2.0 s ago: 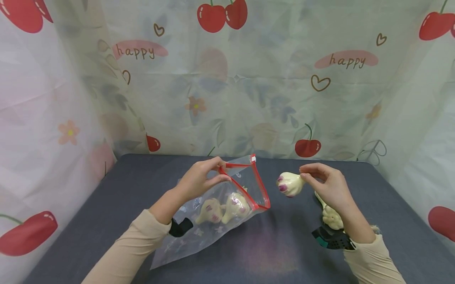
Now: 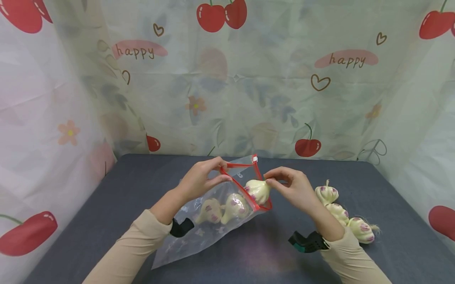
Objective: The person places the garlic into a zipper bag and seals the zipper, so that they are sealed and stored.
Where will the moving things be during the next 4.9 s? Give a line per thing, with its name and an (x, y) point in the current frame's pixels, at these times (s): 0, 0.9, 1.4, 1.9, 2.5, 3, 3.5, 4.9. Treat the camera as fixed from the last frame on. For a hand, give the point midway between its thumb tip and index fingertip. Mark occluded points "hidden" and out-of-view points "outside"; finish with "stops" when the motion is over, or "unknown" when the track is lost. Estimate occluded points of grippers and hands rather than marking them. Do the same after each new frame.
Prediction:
white garlic bulb with purple marks: (257, 192) (243, 198) (237, 203) (236, 207) stops
white garlic bulb with purple marks: (237, 206) (228, 210) (217, 210) (214, 212) stops
white garlic bulb with purple marks: (211, 211) (208, 210) (201, 206) stops
right hand: (264, 178) (249, 185) (244, 191) (243, 193) (254, 185) (266, 183) (278, 180) (318, 194)

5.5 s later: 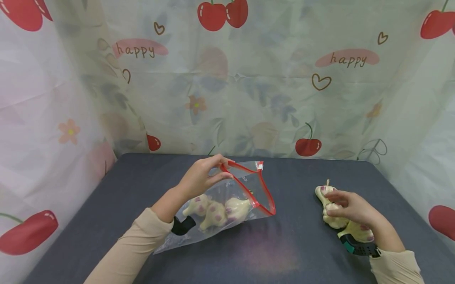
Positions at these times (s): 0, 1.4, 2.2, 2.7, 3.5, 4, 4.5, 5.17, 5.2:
white garlic bulb with purple marks: (335, 216) (329, 210) (320, 198) (314, 193) (309, 188) (302, 187) (296, 188) (287, 188) (286, 188)
right hand: (321, 202) (318, 200) (312, 189) (308, 184) (302, 179) (295, 178) (290, 179) (281, 181) (281, 181)

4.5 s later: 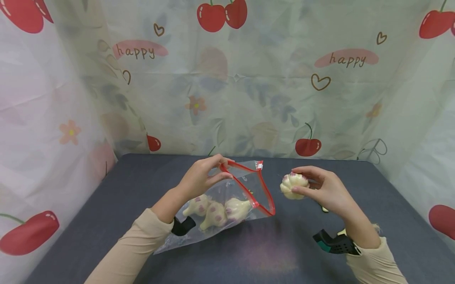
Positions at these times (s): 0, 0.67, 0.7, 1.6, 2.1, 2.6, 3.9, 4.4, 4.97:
white garlic bulb with purple marks: (294, 186) (285, 187) (284, 187) (273, 189) (269, 190) (266, 191) (260, 190) (257, 192) (250, 201)
right hand: (289, 179) (281, 180) (280, 181) (270, 183) (266, 183) (264, 183) (257, 181) (253, 185) (250, 190)

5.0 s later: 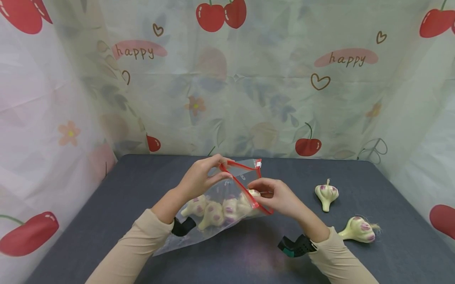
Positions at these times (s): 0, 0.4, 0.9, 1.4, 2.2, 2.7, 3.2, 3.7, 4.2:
white garlic bulb with purple marks: (232, 209) (232, 209) (224, 213) (219, 214) stops
white garlic bulb with purple marks: (250, 201) (248, 204) (241, 207) stops
white garlic bulb with purple marks: (213, 214) (213, 214) (206, 215) (201, 215) stops
right hand: (250, 191) (252, 194) (247, 197) (244, 199) (258, 189) (272, 183) (288, 177) (300, 174) (314, 170)

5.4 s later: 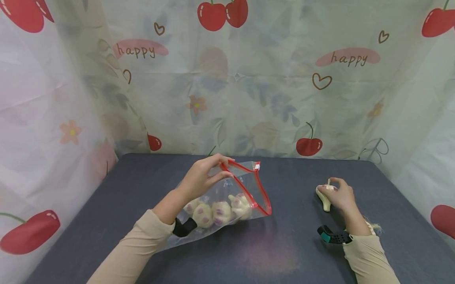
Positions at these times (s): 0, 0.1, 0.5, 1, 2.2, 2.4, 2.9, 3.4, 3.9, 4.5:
white garlic bulb with long stem: (326, 193) (326, 193) (326, 193) (325, 192) (315, 180) (313, 179) (309, 176) (302, 173) (296, 173) (288, 175)
right hand: (322, 181) (321, 181) (323, 182) (322, 181) (312, 170) (310, 169) (308, 166) (303, 165) (298, 167) (291, 168)

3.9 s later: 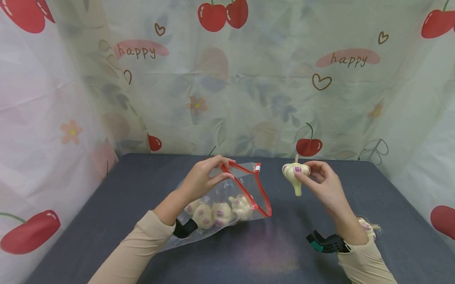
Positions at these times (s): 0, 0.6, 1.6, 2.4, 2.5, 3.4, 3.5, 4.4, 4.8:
white garlic bulb with long stem: (296, 173) (287, 174) (271, 179) (260, 183) (258, 184) (253, 185) (252, 186) (247, 188) (242, 189)
right hand: (298, 168) (291, 169) (276, 175) (265, 179) (263, 180) (256, 182) (255, 182) (251, 184) (248, 185)

